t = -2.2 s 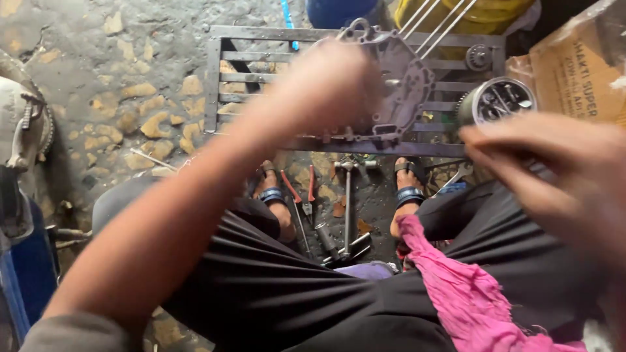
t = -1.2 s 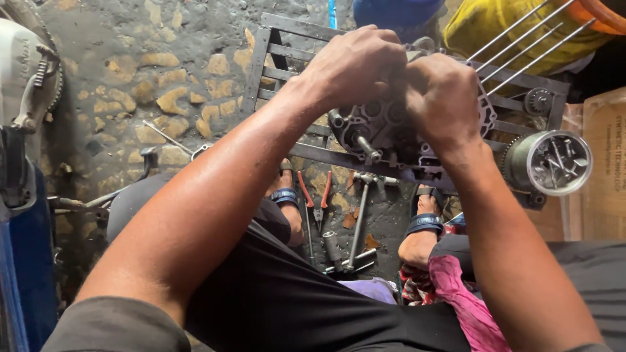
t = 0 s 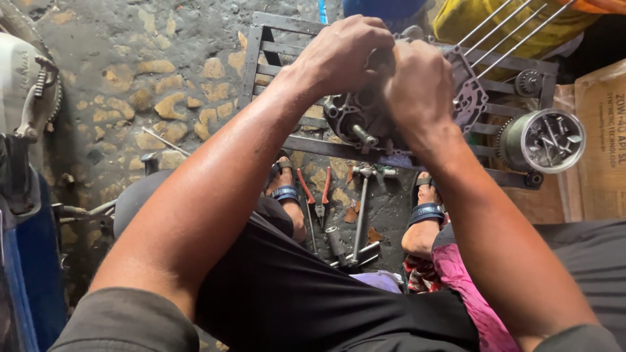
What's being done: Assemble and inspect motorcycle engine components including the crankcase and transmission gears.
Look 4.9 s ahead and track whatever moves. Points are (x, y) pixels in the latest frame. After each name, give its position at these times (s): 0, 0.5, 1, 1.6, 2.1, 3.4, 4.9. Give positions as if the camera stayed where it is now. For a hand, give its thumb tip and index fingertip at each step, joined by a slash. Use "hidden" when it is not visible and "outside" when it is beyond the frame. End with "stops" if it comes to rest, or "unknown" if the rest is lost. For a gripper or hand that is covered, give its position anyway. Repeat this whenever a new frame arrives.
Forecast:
right hand: (380, 57)/(393, 56) (383, 52)/(393, 57) (378, 47)/(399, 60) (385, 46)/(395, 63) (388, 48)/(396, 56) (380, 41)/(396, 60) (377, 43)/(393, 64)

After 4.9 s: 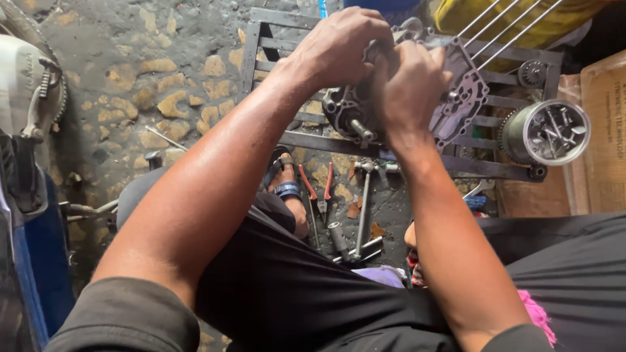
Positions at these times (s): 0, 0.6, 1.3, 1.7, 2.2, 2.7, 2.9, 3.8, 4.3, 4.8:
left hand: (367, 65)/(388, 49) (366, 64)/(388, 46) (370, 65)/(390, 46) (368, 67)/(388, 48) (372, 58)/(387, 43) (379, 60)/(400, 42) (332, 74)/(340, 50) unknown
right hand: (374, 42)/(392, 63) (378, 42)/(391, 62) (383, 45)/(393, 52) (385, 49)/(389, 55) (388, 57)/(391, 49) (389, 57)/(397, 57) (360, 68)/(370, 66) (471, 194)/(476, 184) (422, 281)/(423, 257) (401, 283)/(399, 256)

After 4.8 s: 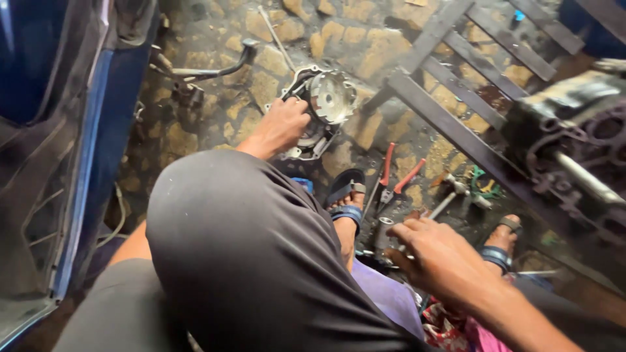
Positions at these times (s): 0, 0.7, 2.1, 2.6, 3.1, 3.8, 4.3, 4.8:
pink cloth rag: (486, 337) (486, 337) (500, 283) (495, 256) (505, 246) (489, 263) (468, 255) (470, 237)
small metal lever with roller: hidden (463, 58) hidden hidden (450, 181) (458, 166) (449, 130) hidden
left hand: (304, 127)/(302, 126) (453, 83)/(458, 60) (472, 214)/(527, 161) (453, 198)/(503, 159) (445, 188)/(473, 177) (452, 181)/(473, 161) (447, 144)/(447, 113) (441, 137)/(462, 127)
right hand: (390, 256)/(389, 235) (525, 46)/(493, 56) (483, 205)/(497, 191) (494, 184)/(494, 164) (542, 176)/(544, 156) (485, 180)/(487, 181) (461, 174)/(470, 181) (455, 158)/(470, 156)

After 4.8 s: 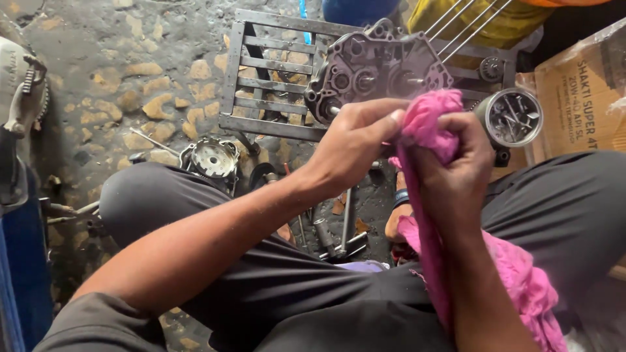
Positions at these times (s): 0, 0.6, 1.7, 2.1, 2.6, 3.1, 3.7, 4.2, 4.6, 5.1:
pink cloth rag: (435, 205) (437, 207) (473, 251) (456, 277) (448, 280) stops
small metal lever with roller: hidden hidden hidden hidden (371, 35) (343, 71) (342, 65) (346, 71) stops
left hand: (406, 116)/(425, 106) (420, 147)/(429, 148) (393, 100)/(399, 98) (384, 101)/(389, 80) (365, 33)/(353, 18) (338, 82)/(337, 68) stops
right hand: (420, 136)/(434, 133) (423, 138)/(425, 126) (381, 126)/(391, 119) (447, 284)/(446, 268) (395, 94)/(401, 72) (357, 57)/(356, 54) (354, 60)/(352, 50) (356, 67)/(355, 56) stops

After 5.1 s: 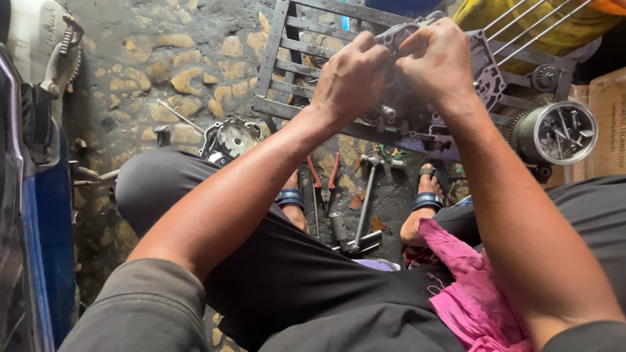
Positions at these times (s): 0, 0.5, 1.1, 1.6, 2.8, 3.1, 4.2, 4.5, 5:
pink cloth rag: (474, 295) (474, 295) (474, 295) (474, 295) (474, 295) (474, 295) (474, 295) (520, 309) (531, 334)
small T-handle socket wrench: (367, 249) (367, 249) (367, 249) (367, 249) (367, 249) (367, 249) (445, 174) hidden hidden
left hand: (387, 69)/(383, 58) (385, 70)/(379, 56) (389, 67)/(382, 55) (385, 70)/(388, 57) (394, 62)/(387, 49) (388, 65)/(378, 53) (450, 96)/(441, 90) (467, 300)/(477, 259) (500, 344)/(524, 324)
right hand: (406, 59)/(405, 46) (400, 63)/(402, 48) (410, 59)/(405, 48) (411, 59)/(406, 50) (404, 99)/(420, 96) (381, 234)/(379, 232) (444, 193)/(439, 183) (581, 257)/(586, 251) (562, 337)/(557, 322)

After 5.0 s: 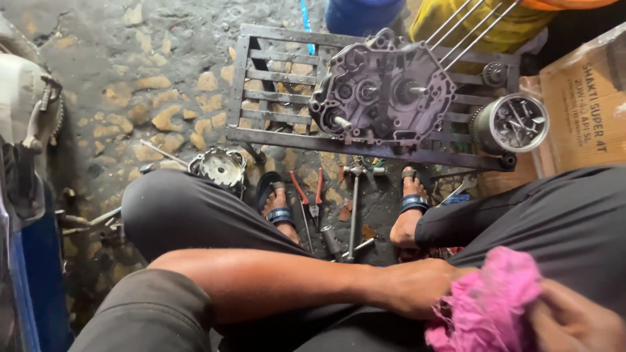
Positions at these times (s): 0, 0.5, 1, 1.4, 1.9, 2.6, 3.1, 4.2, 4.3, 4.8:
pink cloth rag: (489, 301) (513, 328) (464, 279) stops
left hand: (466, 317)/(485, 295) outside/(530, 325) (330, 82)/(326, 52) (327, 78)/(322, 70) (329, 81)/(331, 63) (344, 87)/(332, 69) (332, 86)/(336, 65) (337, 89)/(345, 72) (337, 89)/(348, 69) (340, 83)/(341, 78)

